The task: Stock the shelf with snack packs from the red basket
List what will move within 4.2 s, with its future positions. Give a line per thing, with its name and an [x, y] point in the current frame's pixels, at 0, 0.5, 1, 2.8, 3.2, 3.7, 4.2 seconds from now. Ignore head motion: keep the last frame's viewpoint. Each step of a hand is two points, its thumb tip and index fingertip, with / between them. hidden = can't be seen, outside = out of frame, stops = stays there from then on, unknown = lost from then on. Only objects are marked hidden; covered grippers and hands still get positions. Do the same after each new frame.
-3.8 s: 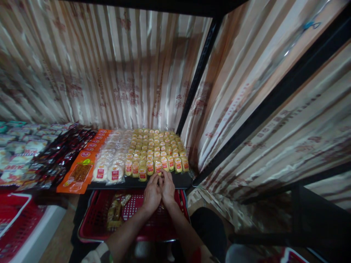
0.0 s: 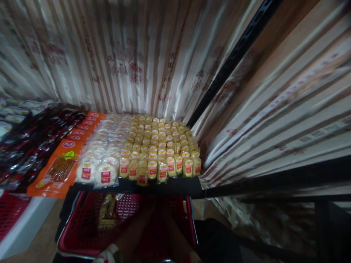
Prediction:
yellow snack pack with red label: hidden hidden [163, 216] [183, 179] [183, 178] [183, 176] [183, 174]

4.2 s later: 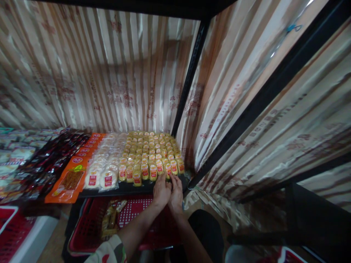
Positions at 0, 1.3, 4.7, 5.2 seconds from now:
yellow snack pack with red label: hidden hidden [121, 221] [128, 218]
left hand: [167, 184]/[167, 172] [166, 184]/[167, 174] [122, 211]/[121, 211] [121, 220]/[125, 219]

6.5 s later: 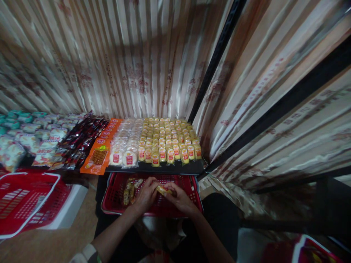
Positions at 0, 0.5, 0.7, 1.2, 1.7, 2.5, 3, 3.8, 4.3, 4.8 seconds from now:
yellow snack pack with red label: [163, 191] [167, 186] [167, 185] [171, 180] [178, 174] [180, 160] stops
left hand: [156, 189]/[163, 187] [158, 187]/[163, 179] [159, 187]/[162, 177] [167, 181]/[167, 173] [175, 175]/[177, 167] [173, 170]/[174, 160] [172, 170]/[173, 159] stops
right hand: [164, 192]/[163, 190] [167, 192]/[166, 183] [168, 191]/[167, 181] [171, 186]/[173, 176] [177, 179]/[179, 170] [180, 164]/[184, 158] [179, 162]/[184, 156] [179, 163]/[181, 158] stops

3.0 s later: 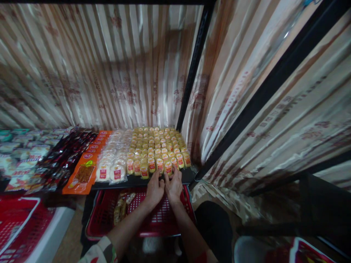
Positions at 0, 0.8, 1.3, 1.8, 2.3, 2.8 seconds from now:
left hand: [161, 181]/[162, 169] [160, 182]/[161, 170] [160, 183]/[162, 170] [160, 183]/[163, 171] [160, 185]/[165, 173] [160, 189]/[165, 182]
right hand: [167, 172]/[173, 165] [168, 173]/[170, 168] [167, 172]/[169, 167] [168, 174]/[169, 167] [168, 176]/[168, 169] [167, 182]/[167, 178]

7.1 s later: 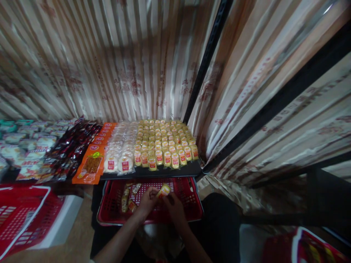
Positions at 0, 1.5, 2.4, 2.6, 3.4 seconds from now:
yellow snack pack with red label: [163, 192] [162, 164] [188, 164] [191, 164] [196, 158]
left hand: [164, 195]/[160, 194] [157, 177]/[159, 167] [186, 168]/[183, 160] [190, 165]/[190, 158] [193, 159]/[195, 157]
right hand: [164, 196]/[163, 195] [165, 168]/[165, 165] [191, 172]/[192, 167] [195, 171]/[195, 167] [191, 173]/[197, 161]

